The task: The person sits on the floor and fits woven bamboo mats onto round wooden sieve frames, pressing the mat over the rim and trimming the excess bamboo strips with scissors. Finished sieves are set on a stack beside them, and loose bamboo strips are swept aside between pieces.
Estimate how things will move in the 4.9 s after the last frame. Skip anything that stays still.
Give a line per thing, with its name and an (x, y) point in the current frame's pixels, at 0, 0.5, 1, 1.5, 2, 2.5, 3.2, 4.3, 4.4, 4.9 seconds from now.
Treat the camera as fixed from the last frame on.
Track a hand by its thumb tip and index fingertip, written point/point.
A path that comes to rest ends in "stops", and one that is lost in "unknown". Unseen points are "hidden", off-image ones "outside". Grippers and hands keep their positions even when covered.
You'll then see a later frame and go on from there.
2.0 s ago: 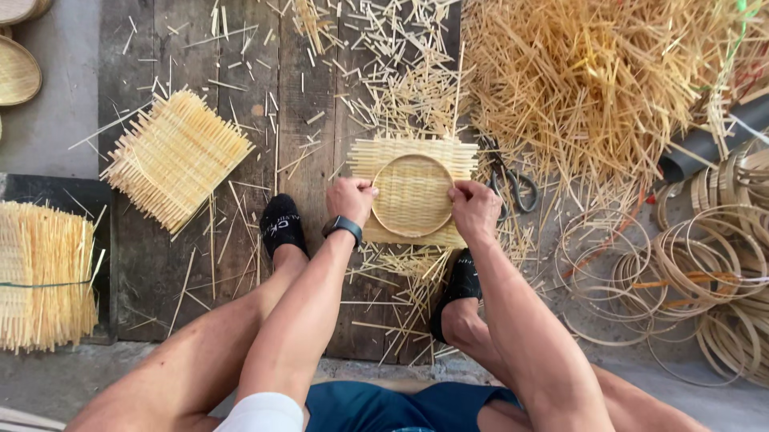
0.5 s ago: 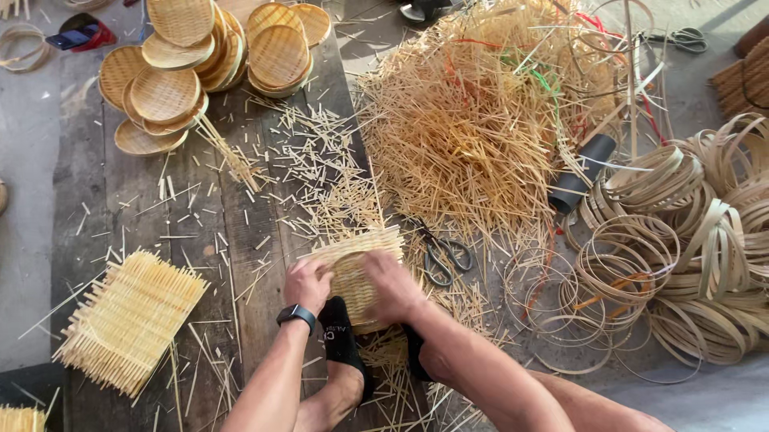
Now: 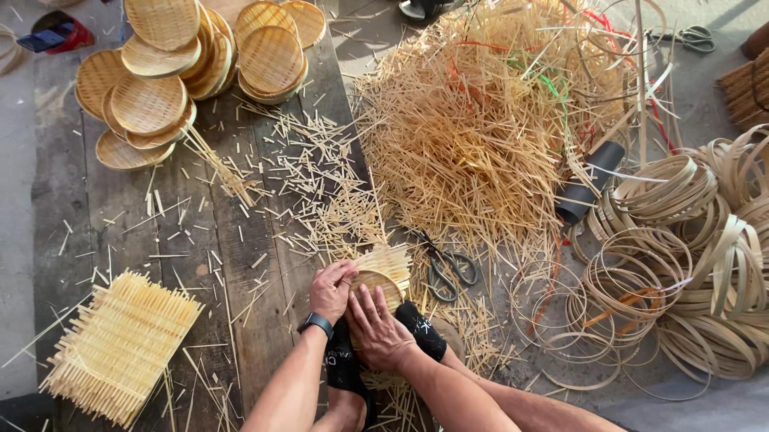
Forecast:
woven bamboo mat for round sieve: (373, 292) (370, 287) (361, 313) (356, 313) (354, 274) (345, 321) (349, 306) (360, 301) stops
round wooden mold with block base: hidden hidden hidden hidden (353, 284) (346, 323) (349, 308) (362, 303) stops
large dark scissors: (442, 264) (442, 264) (442, 264) (442, 264) (442, 264) (442, 264) (434, 270) (411, 298) (415, 295) (411, 285)
left hand: (355, 273)/(354, 264) (351, 268)/(352, 259) (346, 269)/(344, 277) (344, 268)/(343, 279) (348, 285)/(338, 270) (359, 335)/(336, 307) (367, 326)/(364, 291) (388, 321)/(368, 285) (387, 322)/(369, 286) (374, 328)/(371, 290)
right hand: (352, 349)/(346, 303) (352, 344)/(344, 299) (356, 268)/(360, 272) (353, 261)/(363, 279) (458, 266)/(472, 265) (443, 298)/(453, 280) (444, 291)/(458, 265) (428, 317)/(444, 296) (436, 304)/(448, 290) (428, 288)/(437, 276)

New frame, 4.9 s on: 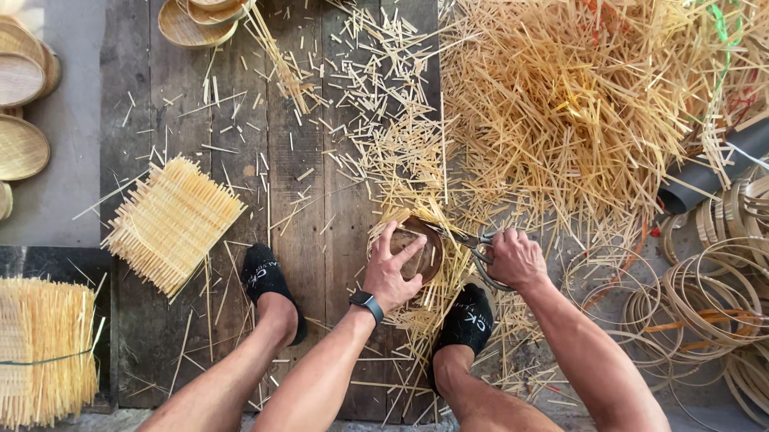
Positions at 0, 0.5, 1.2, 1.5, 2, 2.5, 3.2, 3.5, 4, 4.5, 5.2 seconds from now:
large dark scissors: (471, 245) (469, 240) (466, 247) (465, 246) (463, 247) (464, 249) (470, 248) (472, 259) (470, 249) (473, 254) (515, 277)
left hand: (420, 278)/(426, 240) (418, 270)/(402, 218) (403, 278)/(419, 230) (397, 277)/(422, 233) (425, 275)/(399, 227) (434, 273)/(405, 229) (435, 271)/(406, 226) (433, 272)/(406, 227) (424, 279)/(412, 230) (423, 280)/(414, 231) (460, 289)/(439, 251)
right hand: (486, 251)/(500, 240) (475, 256)/(499, 239) (468, 267)/(498, 250) (487, 254)/(496, 246) (481, 257)/(491, 246) (472, 263)/(494, 251) (480, 267)/(504, 246) (481, 272)/(499, 271) (488, 258)/(498, 251) (474, 262)/(493, 269) (497, 303)/(535, 284)

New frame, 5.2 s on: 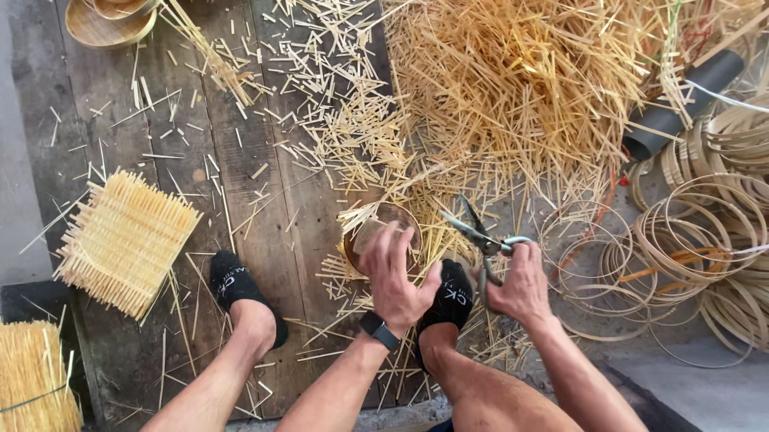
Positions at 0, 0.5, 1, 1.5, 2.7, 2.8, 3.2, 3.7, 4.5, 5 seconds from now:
large dark scissors: (487, 245) (457, 249) (452, 255) (461, 249) (453, 219) (449, 215) (458, 223) (449, 214) (432, 213) (438, 218)
left hand: (434, 264)/(407, 228) (452, 258)/(456, 257) (450, 265)/(451, 267) (472, 253)/(465, 238) (404, 254)/(392, 210) (404, 255)/(394, 211) (391, 262)/(401, 221) (406, 250)/(381, 212) (388, 260)/(395, 228) (373, 264)/(393, 240)
right hand: (476, 272)/(511, 248) (470, 269)/(496, 239) (505, 237)/(503, 232) (455, 284)/(462, 264) (465, 226)/(483, 214) (458, 230)/(474, 212) (463, 223)/(479, 210) (457, 225)/(477, 208) (457, 218)/(463, 203) (464, 224)/(470, 225)

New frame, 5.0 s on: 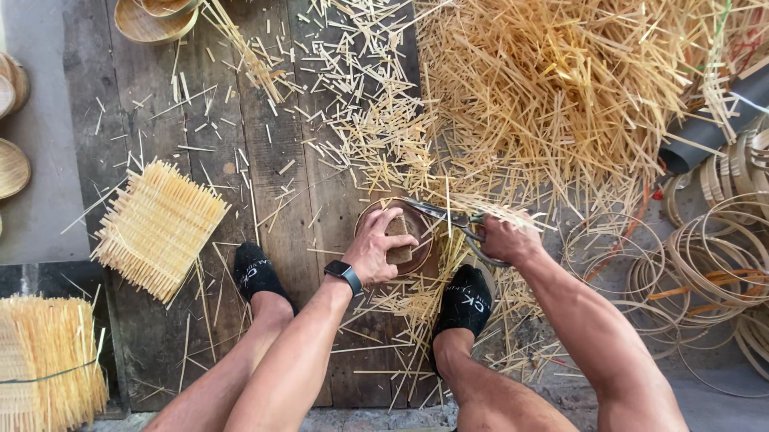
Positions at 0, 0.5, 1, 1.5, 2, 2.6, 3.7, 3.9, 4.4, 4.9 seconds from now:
woven bamboo mat for round sieve: (394, 236) (395, 242) (415, 251) (411, 251) (406, 247) (404, 245) (386, 239) (390, 244) (357, 254) (368, 237)
thin bamboo hoop: hidden hidden hidden hidden hidden hidden hidden hidden (357, 254) (368, 237)
round wooden mold with block base: (394, 238) (395, 246) (412, 257) (413, 253) (405, 245) (400, 250) (405, 254) (406, 257) (457, 248) (442, 275)
large dark scissors: (460, 223) (513, 201) stops
left hand: (392, 266)/(414, 243) (384, 209)/(376, 206) (410, 215)/(403, 210) (385, 245)/(381, 238) (391, 277)/(392, 258) (382, 271)/(381, 260) (372, 242)/(374, 229) (380, 237)/(374, 229) (307, 225)/(330, 229) (325, 220)/(340, 221)
right hand: (485, 231)/(492, 233) (489, 235)/(506, 213) (441, 232)/(447, 234) (444, 244)/(443, 245) (441, 259)/(435, 263) (437, 235)/(434, 219) (413, 260)/(432, 245) (394, 265)/(407, 251) (479, 268)/(472, 236) (447, 287)/(450, 257)

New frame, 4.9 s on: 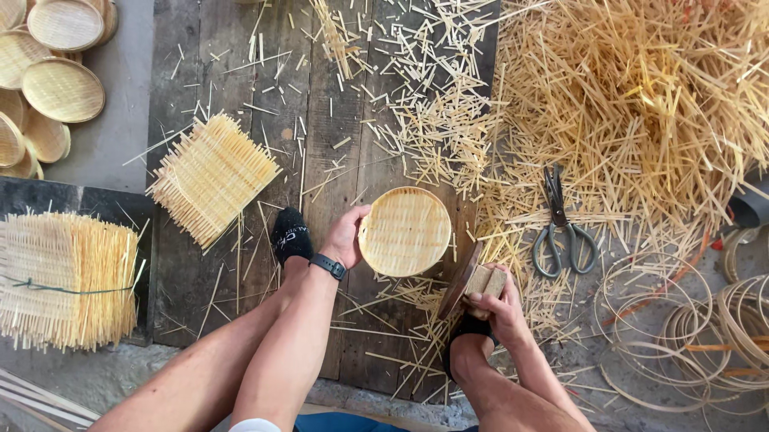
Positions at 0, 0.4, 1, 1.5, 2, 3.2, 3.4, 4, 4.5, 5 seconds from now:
woven bamboo mat for round sieve: (405, 232) (408, 206) hidden hidden hidden hidden hidden hidden hidden hidden
thin bamboo hoop: (405, 232) (408, 206) hidden hidden hidden hidden hidden hidden hidden hidden
round wooden mold with block base: (472, 284) (476, 281) (461, 260) (439, 234) (446, 235) hidden hidden hidden hidden hidden
rectangular woven bamboo mat: (215, 179) (215, 179) (215, 179) (215, 179) (224, 165) (432, 243) stops
rectangular woven bamboo mat: hidden hidden hidden hidden (236, 162) (304, 166) stops
thin bamboo hoop: hidden hidden hidden hidden hidden hidden hidden (657, 310) (517, 308) (484, 349)
left hand: (367, 207)/(381, 211) (384, 176)/(389, 177) (436, 236)/(449, 246) (285, 191)/(257, 155) (240, 184)/(235, 176) (392, 234)/(383, 226) (388, 239)/(384, 232) (374, 230)/(348, 206) (477, 230)/(499, 226) (428, 193)/(426, 268)
right hand: (477, 298)/(485, 269) (484, 292)/(487, 267) (484, 265)/(474, 238) (479, 266)/(473, 261) (481, 268)/(475, 268) (468, 246)/(470, 235) (469, 249)/(470, 239) (623, 313)/(623, 308) (512, 309)/(525, 276) (456, 287)/(443, 273)

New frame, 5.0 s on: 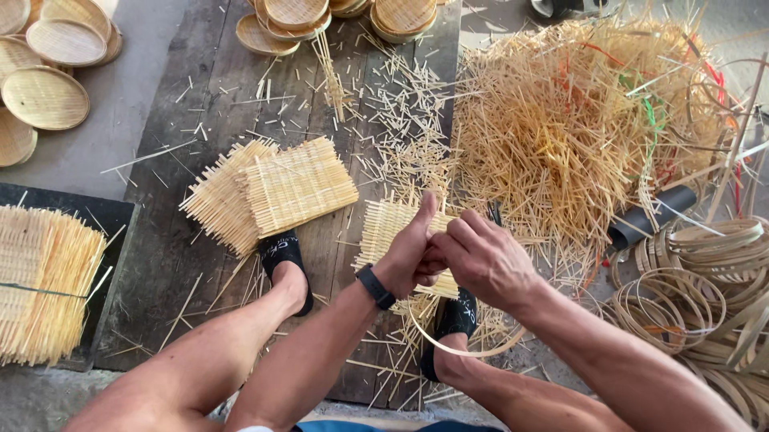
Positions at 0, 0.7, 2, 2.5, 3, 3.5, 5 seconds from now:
rectangular woven bamboo mat: (406, 246) (406, 246) (406, 246) (406, 246) (406, 246) (406, 246) (422, 247)
thin bamboo hoop: (466, 300) (422, 228) (410, 245) (400, 254) (401, 255) (403, 255) (408, 258)
left hand: (423, 193)/(420, 249) (383, 178)/(398, 190) (375, 228)/(373, 225) (367, 244)/(364, 239) (369, 245)/(363, 241) (370, 247)/(366, 243) (404, 228)/(404, 228)
right hand: (446, 253)/(439, 241) (496, 186)/(482, 211) (446, 243)/(450, 240) (434, 252)/(438, 247) (436, 250)/(441, 247) (435, 249)/(440, 247) (377, 296)/(386, 253)

